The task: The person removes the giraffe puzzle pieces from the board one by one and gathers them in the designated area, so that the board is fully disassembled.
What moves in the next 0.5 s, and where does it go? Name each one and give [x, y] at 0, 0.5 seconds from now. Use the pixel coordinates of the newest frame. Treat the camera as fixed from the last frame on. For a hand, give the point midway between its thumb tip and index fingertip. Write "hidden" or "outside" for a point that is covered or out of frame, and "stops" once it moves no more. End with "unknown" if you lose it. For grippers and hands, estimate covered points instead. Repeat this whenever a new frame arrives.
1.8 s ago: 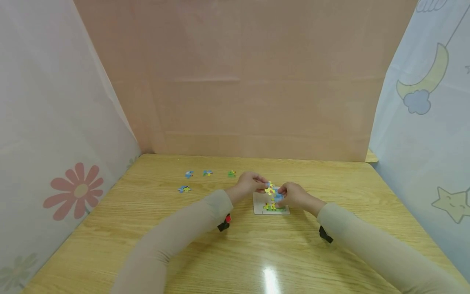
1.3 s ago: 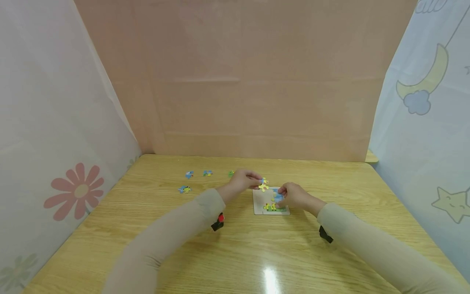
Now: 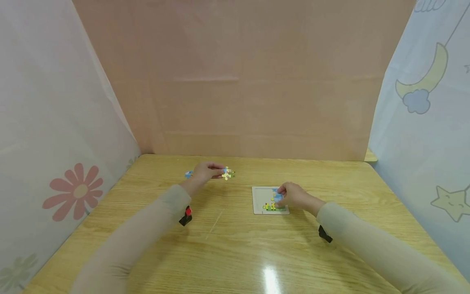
yellow and blue giraffe puzzle piece: [227, 173] [207, 179]
left hand: [227, 171] [208, 176]

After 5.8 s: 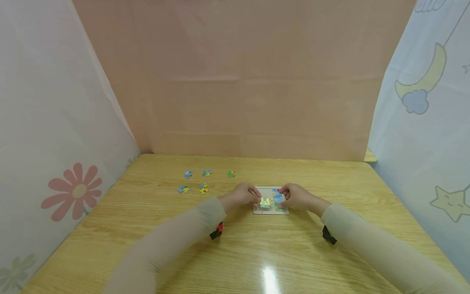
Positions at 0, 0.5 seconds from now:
yellow and green giraffe legs puzzle piece: [265, 203] [256, 196]
left hand: [264, 202] [254, 196]

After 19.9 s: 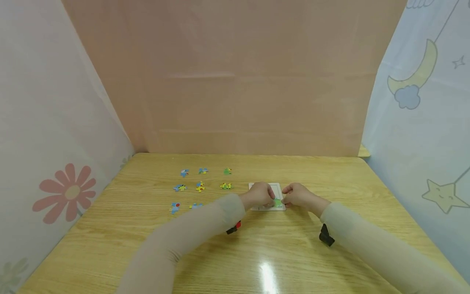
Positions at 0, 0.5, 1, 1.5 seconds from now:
green corner puzzle piece: [278, 203] [278, 204] [278, 203] [267, 197]
left hand: [278, 205] [278, 206] [281, 203] [269, 196]

